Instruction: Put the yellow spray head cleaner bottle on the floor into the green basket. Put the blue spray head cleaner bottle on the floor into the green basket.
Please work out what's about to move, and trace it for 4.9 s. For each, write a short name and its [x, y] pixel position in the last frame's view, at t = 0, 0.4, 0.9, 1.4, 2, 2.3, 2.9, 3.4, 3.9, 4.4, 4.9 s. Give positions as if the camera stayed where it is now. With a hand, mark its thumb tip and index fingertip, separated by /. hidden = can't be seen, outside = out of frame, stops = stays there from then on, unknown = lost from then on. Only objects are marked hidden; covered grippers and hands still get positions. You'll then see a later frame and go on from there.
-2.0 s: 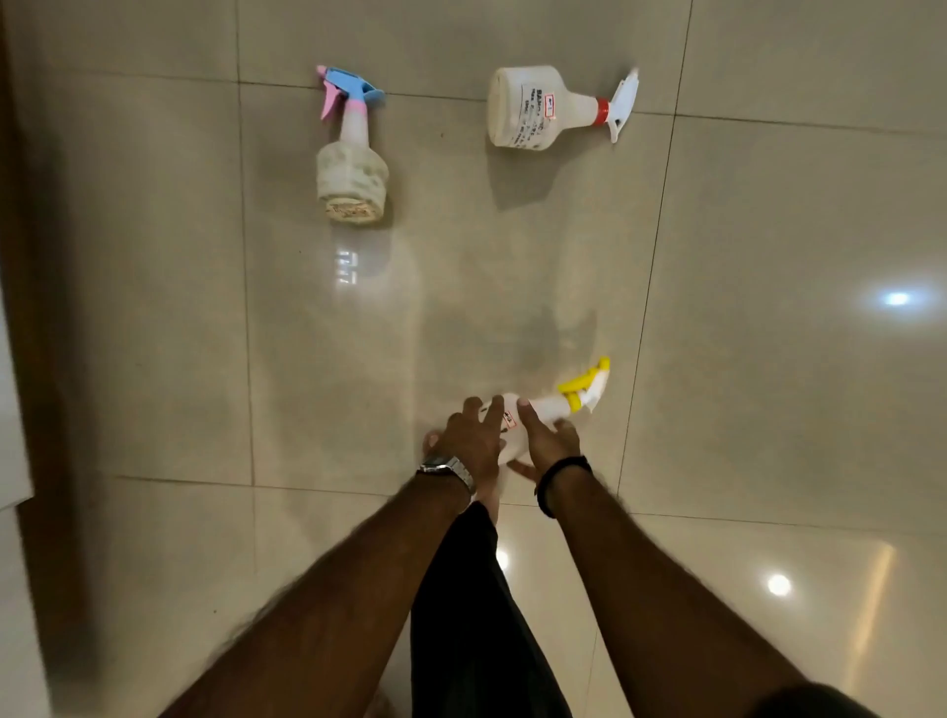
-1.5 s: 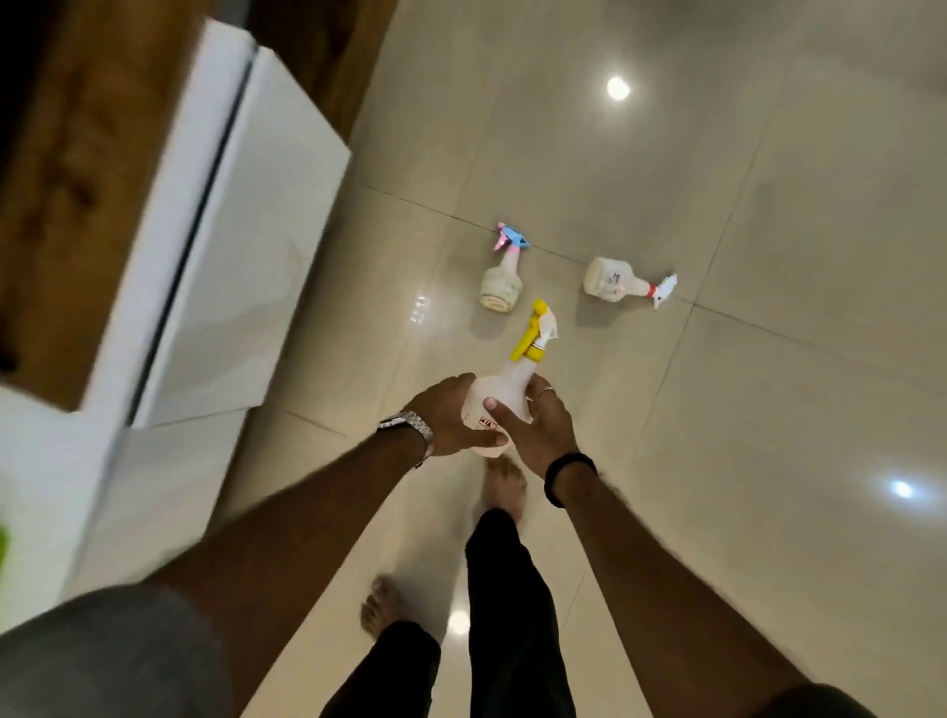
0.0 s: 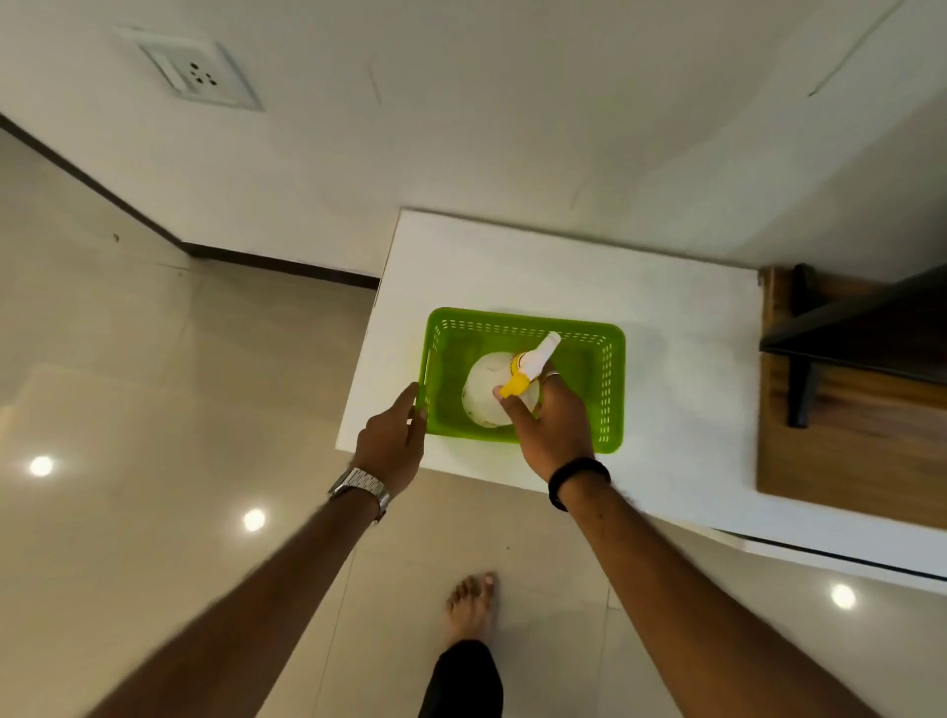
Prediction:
spray bottle with yellow head: [502, 386] [453, 396] [463, 405] stops
spray bottle with blue and pink head: outside outside outside outside outside outside outside outside outside outside [617, 420]
left hand: [420, 409]/[418, 383] [393, 418]/[399, 394] [401, 433]/[397, 417] [520, 664]/[506, 617] outside outside outside outside outside outside/[862, 700] [559, 497]/[538, 452]
right hand: [501, 391]/[516, 369] [452, 414]/[461, 377] [486, 438]/[509, 394] outside outside outside outside outside outside outside [603, 447]/[635, 400]

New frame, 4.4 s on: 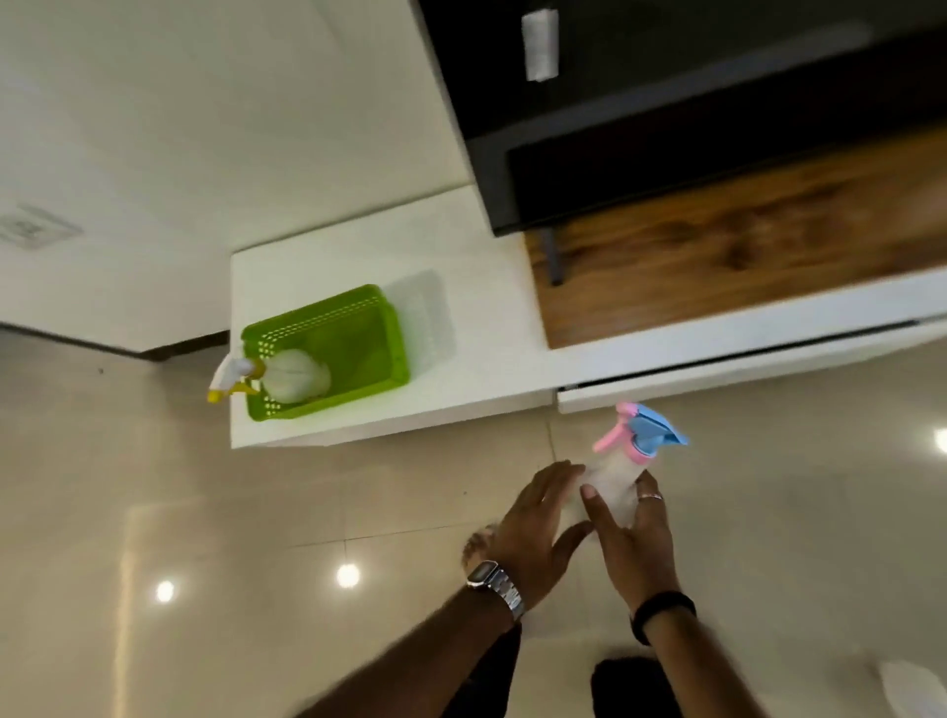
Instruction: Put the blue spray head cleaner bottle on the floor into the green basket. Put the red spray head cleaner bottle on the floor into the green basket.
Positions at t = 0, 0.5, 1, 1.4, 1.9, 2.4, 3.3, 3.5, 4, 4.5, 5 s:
spray bottle with blue and pink head: [617, 471] [326, 333] [335, 358] [329, 357] stops
spray bottle with red collar: [914, 691] [914, 691] [914, 691] [914, 691] [914, 691] [914, 691] [914, 691] [914, 691] outside outside [564, 630]
left hand: [591, 516]/[580, 464] [315, 404]/[302, 380] [305, 412]/[311, 404] [302, 409]/[305, 399] [394, 562]/[388, 534] [704, 558]/[695, 541] outside outside outside outside [554, 686]/[536, 580]
right hand: [584, 489]/[599, 463] [307, 354]/[333, 313] [328, 368]/[346, 348] [326, 370]/[347, 333] [534, 545]/[538, 516] outside outside outside/[902, 710] outside outside [544, 641]/[562, 618]

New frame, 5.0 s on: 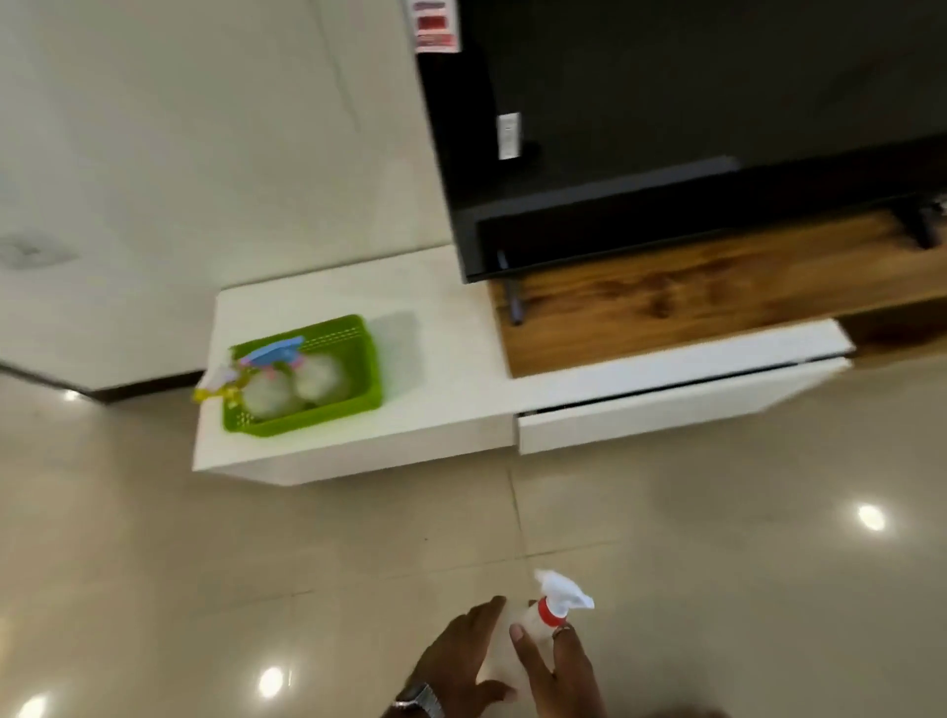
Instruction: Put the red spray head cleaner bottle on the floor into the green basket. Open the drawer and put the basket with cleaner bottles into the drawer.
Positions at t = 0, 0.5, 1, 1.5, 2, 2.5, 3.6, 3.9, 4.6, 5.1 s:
spray bottle with red collar: [527, 634] [338, 452] [328, 315] [337, 338] [354, 343] stops
white drawer: [370, 452] [370, 452] [370, 452] hidden hidden hidden [378, 454] [378, 457] [374, 476] [370, 508]
left hand: [518, 684]/[501, 583] [324, 506]/[296, 448] [311, 459]/[273, 411] [314, 462]/[284, 416] [298, 482]/[287, 426] [285, 493]/[285, 428] [220, 471]/[213, 462] [223, 499]/[212, 477] [303, 530]/[300, 483] [301, 602]/[300, 548]
right hand: [509, 634]/[526, 618] [319, 448]/[340, 424] [315, 322]/[333, 296] [327, 342]/[340, 328] [339, 351]/[372, 337] [338, 349]/[370, 341] [377, 448]/[380, 446] [368, 450]/[373, 439] [365, 518]/[383, 477] [363, 581]/[382, 535]

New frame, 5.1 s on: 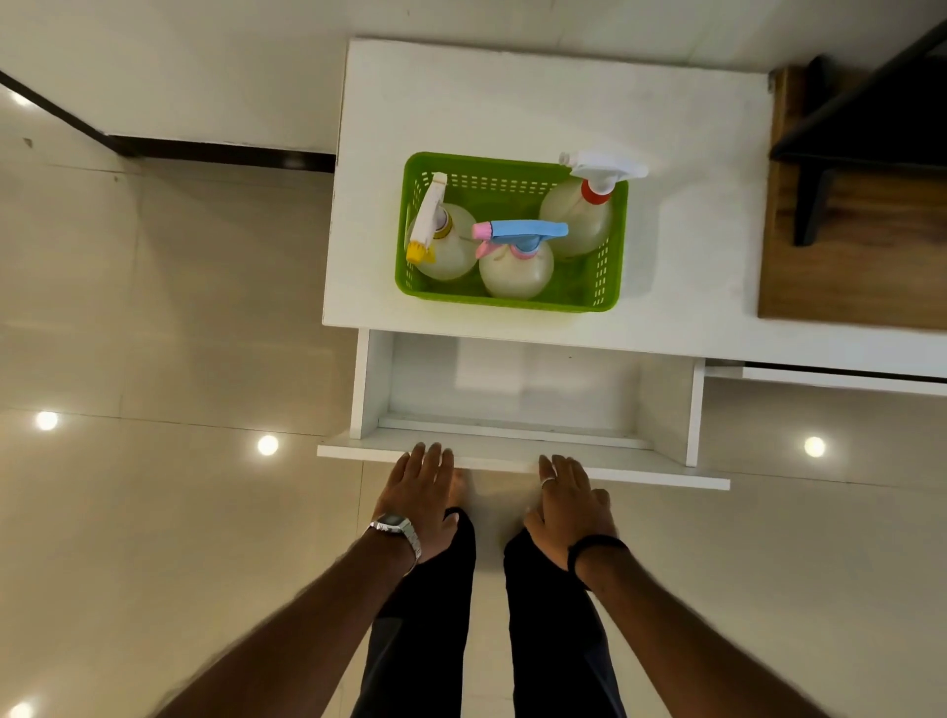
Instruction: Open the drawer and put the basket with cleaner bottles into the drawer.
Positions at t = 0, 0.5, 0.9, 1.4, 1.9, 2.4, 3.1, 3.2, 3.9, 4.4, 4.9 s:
spray bottle with yellow head: [442, 237] [442, 237] [442, 237] [442, 237] [442, 237] [425, 326] [417, 469] [415, 472] [401, 487] stops
spray bottle with blue and pink head: [516, 259] [516, 259] [516, 259] [516, 259] [516, 259] [502, 351] [464, 480] [461, 481] [446, 498] stops
spray bottle with red collar: [580, 212] [580, 212] [580, 212] [580, 212] [580, 212] [574, 303] [507, 443] [502, 446] [488, 463] stops
green plastic basket: [512, 232] [512, 232] [512, 232] [512, 232] [512, 232] [501, 319] [463, 462] [460, 465] [445, 480] stops
white drawer: [524, 417] [520, 446] [518, 461] [518, 469] [507, 480] [507, 480] [507, 480] [507, 480] [507, 480] [507, 480] [514, 470]
left hand: [456, 511]/[447, 448] [451, 559]/[442, 499] [452, 588]/[441, 535] [451, 561]/[440, 539] [383, 236]/[388, 241] [387, 337]/[398, 336] [403, 457]/[410, 464] [398, 452]/[404, 461] [381, 463]/[387, 473] [391, 577]/[415, 593] [377, 487]/[421, 511]
right hand: [532, 508]/[545, 458] [525, 563]/[540, 511] [521, 592]/[535, 549] [521, 571]/[532, 543] [613, 245]/[629, 234] [601, 363]/[595, 353] [539, 473]/[528, 456] [531, 476]/[522, 459] [541, 520]/[537, 487] [549, 617]/[540, 603] [552, 525]/[550, 529]

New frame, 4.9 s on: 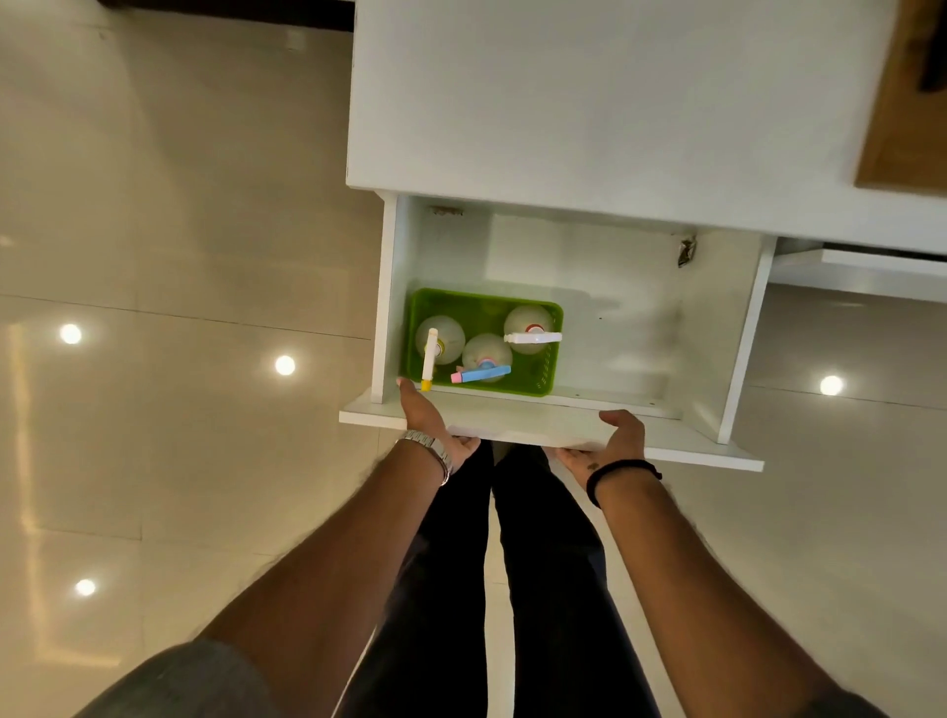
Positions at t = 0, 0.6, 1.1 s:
white drawer: [562, 343] [570, 272] [579, 214]
left hand: [408, 367]/[453, 397] [416, 256]/[461, 303] [413, 154]/[475, 203]
right hand: [592, 412]/[586, 419] [620, 298]/[612, 316] [658, 212]/[631, 225]

